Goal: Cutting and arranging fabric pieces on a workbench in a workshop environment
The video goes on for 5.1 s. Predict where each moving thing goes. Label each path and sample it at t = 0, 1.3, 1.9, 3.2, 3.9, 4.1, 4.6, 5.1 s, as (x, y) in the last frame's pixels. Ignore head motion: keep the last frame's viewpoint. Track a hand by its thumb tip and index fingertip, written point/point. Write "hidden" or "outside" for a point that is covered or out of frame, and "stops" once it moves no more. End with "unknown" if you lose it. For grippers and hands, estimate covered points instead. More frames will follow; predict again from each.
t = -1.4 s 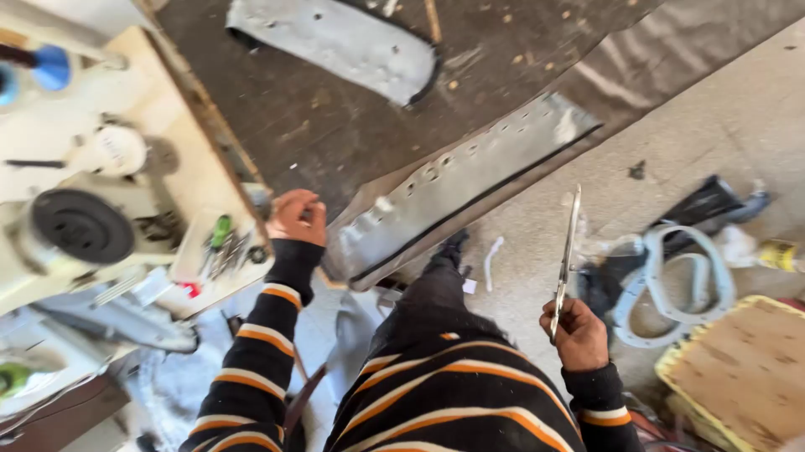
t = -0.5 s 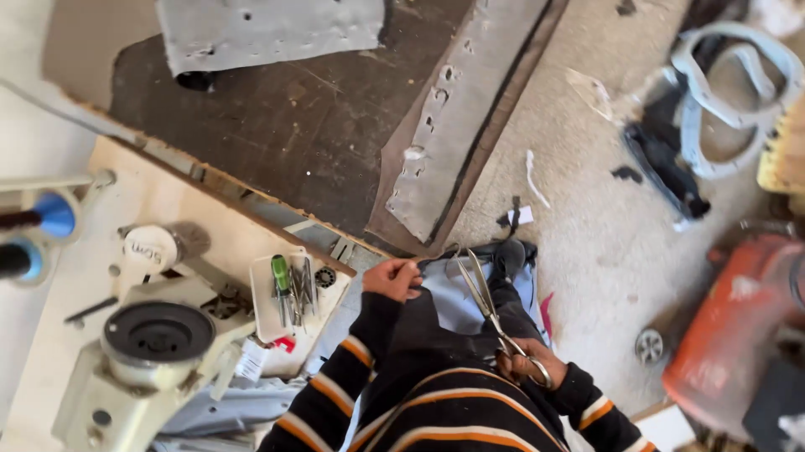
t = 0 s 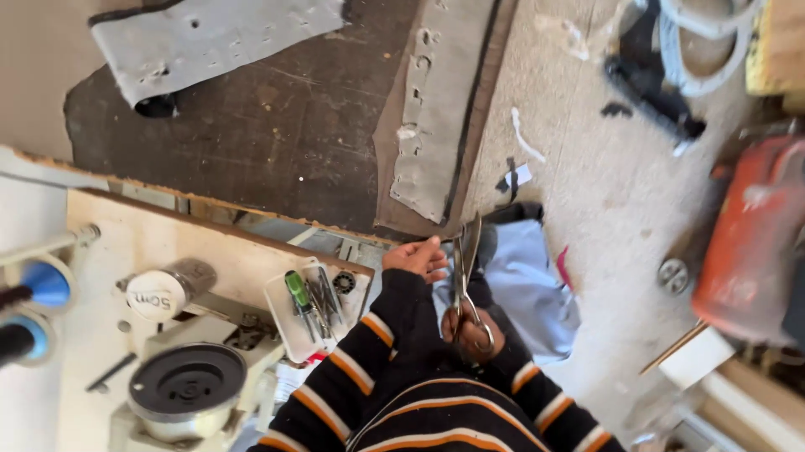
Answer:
large metal scissors: (463, 289) (444, 278) (445, 273) (456, 237) (471, 206) (469, 196) (475, 178) (482, 154)
brown fabric piece: (475, 113) (475, 113) (475, 113) (483, 128) (485, 121) (482, 117) (486, 112) (484, 111)
left hand: (437, 239)/(434, 248) (449, 237)/(442, 245) (451, 240)/(440, 246) (444, 243)/(443, 242) (445, 246)/(438, 256) (440, 246)/(430, 254) (452, 244)/(436, 254) (443, 254)/(449, 246)
right hand: (463, 327)/(451, 324) (417, 306)/(421, 311) (414, 297)/(422, 321) (427, 260)/(432, 282) (447, 231)/(445, 256) (444, 222)/(450, 246) (447, 203)/(454, 232) (451, 174)/(455, 211)

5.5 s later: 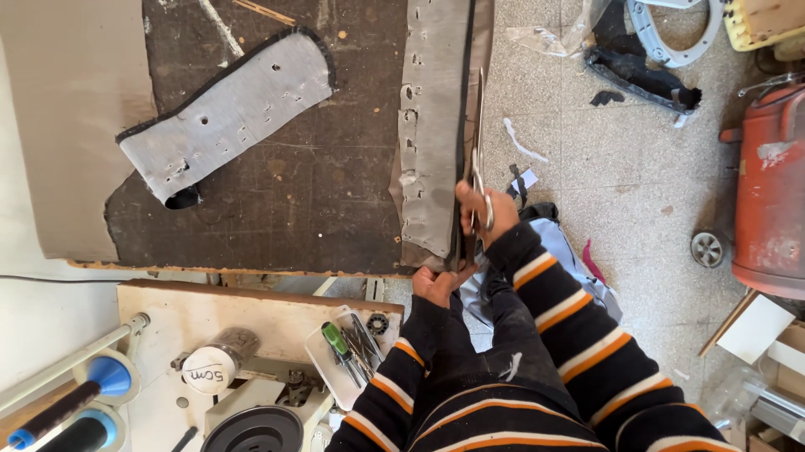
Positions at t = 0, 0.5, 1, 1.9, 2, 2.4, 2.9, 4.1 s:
large metal scissors: (477, 156) (480, 118) (469, 88) outside outside outside outside outside
brown fabric piece: (470, 132) (467, 130) (466, 122) (463, 113) (460, 112) (467, 108) (470, 93) (472, 108)
left hand: (459, 276)/(459, 262) (458, 278)/(460, 264) (461, 279)/(465, 272) (464, 283)/(469, 277) (464, 281)/(470, 278) (464, 285)/(457, 279) (465, 272)/(465, 264) (440, 282)/(479, 274)
right hand: (453, 183)/(463, 214) (452, 150)/(465, 174) (447, 135)/(464, 154) (456, 51)/(471, 84) (443, 74)/(465, 108) (454, 52)/(469, 73) outside outside

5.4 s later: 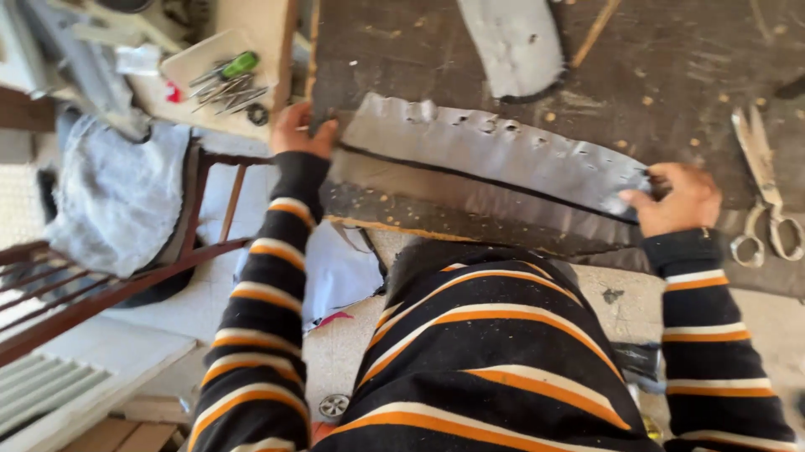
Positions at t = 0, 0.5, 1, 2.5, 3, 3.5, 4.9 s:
grey perforated fabric strip with black edge: (493, 153) (497, 157) (503, 126) (493, 173) (489, 190) (473, 182) (475, 183)
left hand: (332, 123)/(313, 107) (363, 128)/(351, 122) (356, 123)/(356, 124) (363, 153)/(346, 154) (349, 177)/(339, 171) (346, 169)/(335, 155) (534, 218)/(522, 155)
right hand: (625, 194)/(649, 174) (624, 191)/(644, 185) (653, 181)/(664, 185) (621, 201)/(657, 222) (615, 224)/(633, 215) (615, 222)/(630, 203) (612, 213)/(633, 202)

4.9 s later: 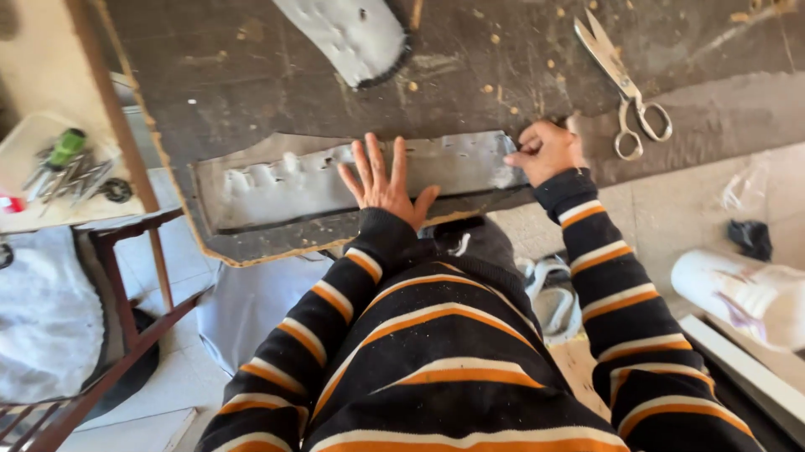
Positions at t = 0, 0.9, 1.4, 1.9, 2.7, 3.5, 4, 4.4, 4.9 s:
large metal scissors: (626, 88) (655, 89) (631, 253) (602, 237) (558, 209) (549, 175) (357, 134) (259, 62) (240, 126)
left hand: (436, 193)/(399, 139) (443, 180)/(403, 138) (441, 180)/(398, 140) (441, 180)/(400, 140) (440, 180)/(397, 138) (435, 190)/(397, 144) (383, 198)/(330, 166) (342, 182)/(252, 176) (352, 173)/(265, 168)
right hand: (507, 158)/(521, 141) (631, 141)/(645, 127) (628, 301)/(603, 299) (587, 282)/(570, 279) (531, 254)/(551, 254) (543, 214)/(542, 214) (420, 158)/(435, 106) (310, 42)/outside (277, 102)/(228, 75)

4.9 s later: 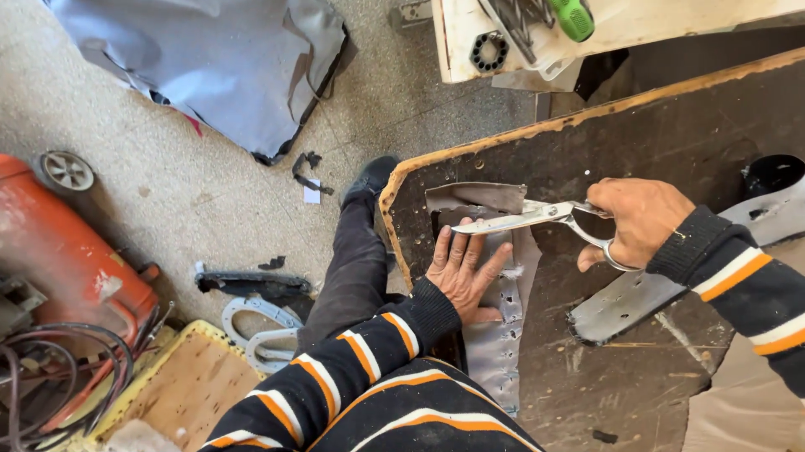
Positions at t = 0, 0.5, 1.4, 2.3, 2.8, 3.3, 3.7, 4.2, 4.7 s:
large metal scissors: (551, 215) (532, 208) (497, 203) (577, 385) (579, 418) stops
grey perforated fabric strip with black edge: (493, 314) (493, 314) (493, 314) (493, 314) (493, 314) (468, 292) (463, 300) (247, 281) (284, 283)
left hand: (495, 319)/(509, 248) (495, 320)/(509, 247) (495, 318)/(509, 243) (503, 328)/(520, 245) (459, 267)/(473, 252) (450, 191)/(452, 178) (410, 216)/(403, 209) (37, 301)/(24, 302) (146, 342)/(138, 341)
right hand: (578, 271)/(606, 214) (566, 254)/(590, 202) (523, 252)/(551, 199) (527, 405)/(554, 418) (509, 429)/(523, 437) (510, 404)/(514, 407) (528, 450)/outside (436, 415)/(437, 418) (419, 409)/(429, 413)

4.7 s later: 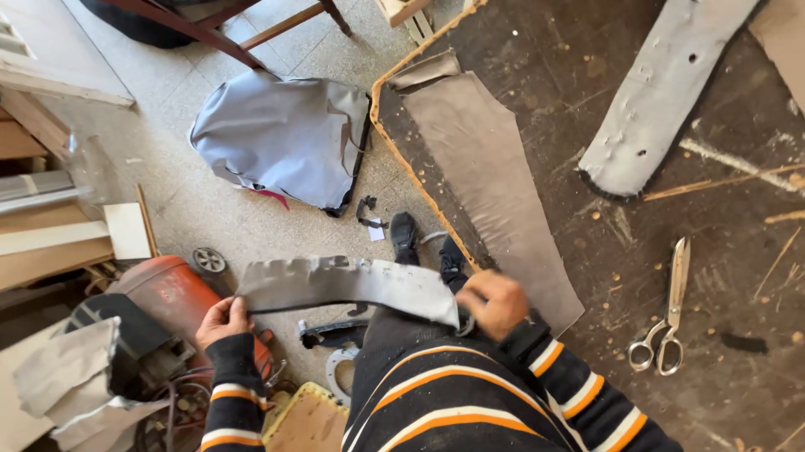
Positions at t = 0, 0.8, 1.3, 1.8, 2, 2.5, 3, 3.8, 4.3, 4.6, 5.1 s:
grey perforated fabric strip with black edge: (352, 284) (372, 229) (372, 229) hidden hidden hidden hidden hidden hidden hidden hidden
brown fabric piece: (488, 195) (435, 228) (217, 369) outside outside (60, 407) (82, 394) (108, 382) stops
left hand: (241, 297)/(236, 297) (421, 231)/(423, 229) (220, 369)/(239, 359) outside outside (105, 451)/(115, 446) (111, 451)/(121, 449) (153, 448)/outside (152, 421)/(153, 426) (158, 422)/(165, 425) (159, 421)/(166, 422)
right hand: (453, 293)/(463, 292) (427, 289)/(446, 285) (207, 380)/(175, 361) outside (83, 435)/(77, 445) (8, 371)/(9, 371) (27, 335)/(31, 335) (63, 323)/(54, 331) (93, 395)/(97, 397) (85, 400)/(89, 403) (91, 402)/(96, 401)

